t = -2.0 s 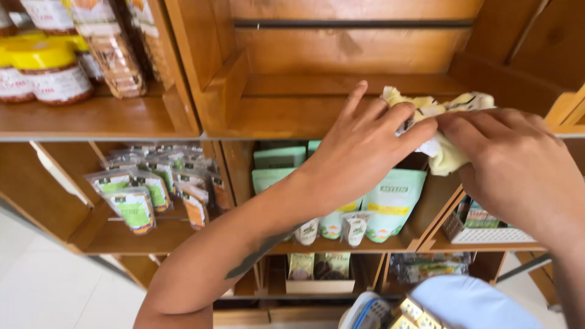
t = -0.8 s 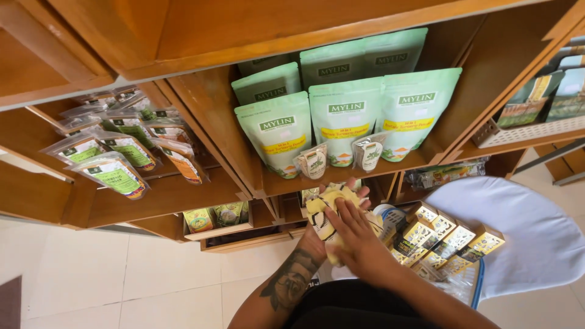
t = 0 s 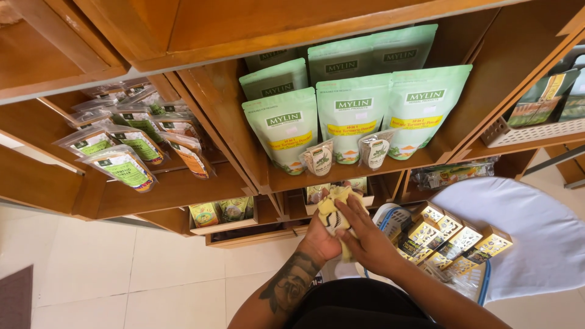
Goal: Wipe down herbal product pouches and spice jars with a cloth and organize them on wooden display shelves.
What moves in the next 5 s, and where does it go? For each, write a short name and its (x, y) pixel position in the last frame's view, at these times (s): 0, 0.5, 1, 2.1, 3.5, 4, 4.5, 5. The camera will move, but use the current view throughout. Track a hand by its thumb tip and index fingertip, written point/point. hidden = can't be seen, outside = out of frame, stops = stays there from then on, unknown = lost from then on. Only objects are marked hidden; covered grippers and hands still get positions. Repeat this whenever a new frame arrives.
yellow patterned cloth: (336, 210) (344, 202) (351, 214) (350, 183) (370, 236) (371, 221) (378, 213) (410, 216)
small clear herb salt pouch: (319, 159) (319, 159) (319, 159) (333, 208) (348, 193) (332, 190) (339, 205) (361, 198)
left hand: (324, 191)/(349, 190) (309, 191)/(344, 196) (315, 180)/(298, 168) (319, 183)/(329, 179) (352, 208)/(344, 185) (336, 200)/(328, 178) (337, 206)/(339, 196) (359, 206)/(361, 168)
right hand: (340, 233)/(337, 202) (347, 238)/(353, 197) (365, 208)/(365, 195) (347, 211)/(346, 178) (370, 215)/(360, 214) (372, 219)/(367, 210) (384, 208)/(380, 205) (401, 195)/(393, 179)

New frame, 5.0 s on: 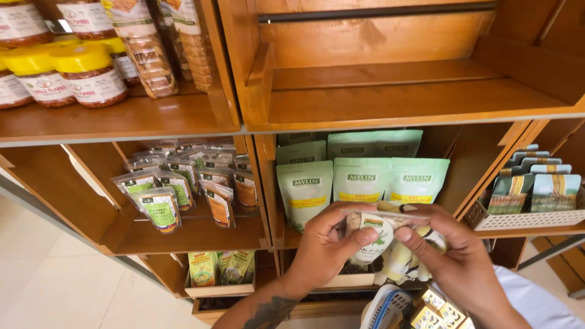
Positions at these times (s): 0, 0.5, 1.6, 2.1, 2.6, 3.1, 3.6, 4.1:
yellow patterned cloth: (409, 256) (438, 133) (343, 93) (347, 97) (353, 100) (352, 100) (355, 103) (414, 110)
small clear herb salt pouch: (373, 236) (394, 73) (306, 37) (310, 39) (300, 37) (300, 36) (307, 52) (307, 52)
left hand: (372, 237)/(374, 210) (329, 96)/(327, 51) (297, 91)/(284, 66) (305, 96)/(306, 75) (311, 96)/(316, 91) (312, 98)/(315, 94) (322, 90)/(318, 103) (354, 96)/(369, 67)
right hand: (403, 238)/(396, 226) (446, 58)/(442, 58) (318, 71)/(324, 53) (334, 56)/(332, 52) (340, 62)/(330, 48) (346, 67)/(330, 44) (350, 71)/(332, 41) (421, 116)/(413, 60)

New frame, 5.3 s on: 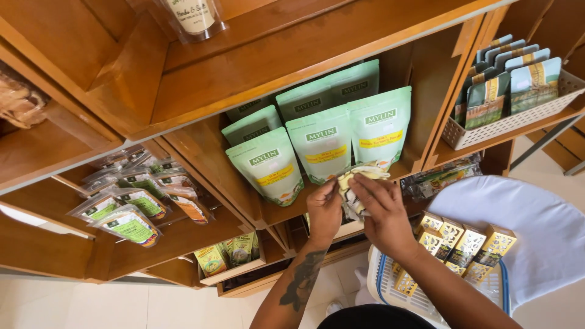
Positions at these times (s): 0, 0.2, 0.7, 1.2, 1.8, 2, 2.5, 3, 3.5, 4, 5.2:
yellow patterned cloth: (360, 186) (385, 182) (374, 222) (371, 254) (382, 207) (398, 206) (388, 20) (303, 11) (294, 13) (301, 1) (390, 297)
small clear herb salt pouch: (350, 203) (343, 195) (322, 191) (320, 193) (345, 203) (358, 191) outside outside outside (249, 9) (249, 9)
left hand: (342, 186)/(345, 178) (328, 186)/(327, 177) (305, 178)/(303, 170) (301, 178)/(298, 171) (323, 194)/(328, 182) (321, 195)/(323, 169) (171, 93)/(146, 31) (173, 62)/(191, 40) (209, 82)/(214, 71) (199, 68)/(191, 30) (384, 273)/(383, 262)
right hand: (370, 203)/(346, 181) (397, 191)/(381, 161) (381, 223)/(371, 198) (372, 245)/(355, 223) (372, 193)/(366, 184) (387, 179)/(375, 166) outside outside outside outside (393, 280)/(394, 273)

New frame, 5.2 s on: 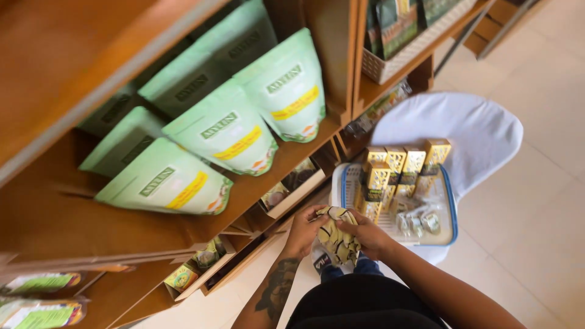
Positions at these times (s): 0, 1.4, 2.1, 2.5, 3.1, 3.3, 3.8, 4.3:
yellow patterned cloth: (338, 238) (442, 208) (399, 177) (374, 158) (348, 176) (363, 210) (354, 198) (379, 197)
small clear herb salt pouch: hidden (409, 195) (375, 177) (348, 162) (342, 158) (331, 168) (330, 168) (347, 184)
left hand: (328, 216)/(325, 206) (387, 200)/(386, 194) (382, 193)/(385, 182) (352, 167)/(359, 166) (325, 162)/(344, 168) (305, 153)/(333, 159) (326, 159)/(331, 163) (345, 175)/(345, 176)
right hand: (336, 223)/(335, 214) (419, 210)/(419, 209) (417, 182)/(395, 166) (368, 184)/(355, 155) (355, 203)/(335, 194) (377, 215)/(360, 199) (361, 217)/(347, 198) (368, 183)/(369, 167)

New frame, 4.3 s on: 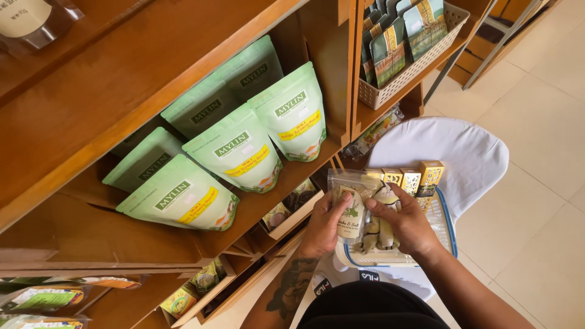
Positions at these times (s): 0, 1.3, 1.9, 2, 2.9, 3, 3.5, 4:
yellow patterned cloth: (382, 219) (361, 190) (357, 195) (360, 194) (349, 220) (348, 218) (379, 201) (396, 188)
small clear herb salt pouch: (350, 207) (340, 211) (335, 205) (336, 207) (324, 203) (325, 200) (341, 193) (331, 201)
left hand: (348, 198)/(348, 199) (355, 209)/(355, 200) (345, 207)/(344, 202) (344, 206)/(344, 204) (311, 197)/(321, 177) (319, 196)/(321, 176) (335, 225)/(310, 171) (316, 234)/(300, 193)
right hand: (371, 205)/(372, 190) (381, 203)/(352, 190) (381, 212)/(344, 192) (381, 207)/(347, 184) (334, 236)/(342, 201) (328, 236)/(345, 199) (363, 206)/(361, 178) (363, 201)/(366, 171)

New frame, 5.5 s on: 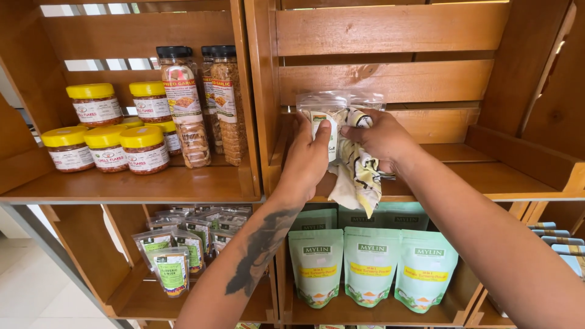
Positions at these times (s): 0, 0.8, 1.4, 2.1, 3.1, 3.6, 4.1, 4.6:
yellow patterned cloth: (356, 164) (361, 168) (370, 162) (362, 179) (366, 176) (366, 176) (390, 179) outside
left hand: (325, 123)/(302, 116) (331, 127)/(303, 123) (331, 127)/(305, 123) (335, 127)/(306, 120) (333, 126)/(302, 121) (336, 126)/(301, 121) (369, 149)/(355, 116) (482, 323)/(491, 295)
right hand: (346, 135)/(355, 115) (352, 142)/(353, 122) (375, 117)/(375, 96) (352, 157)/(343, 139) (357, 153)/(350, 134) (358, 152)/(352, 131) (396, 161)/(392, 141) outside/(496, 309)

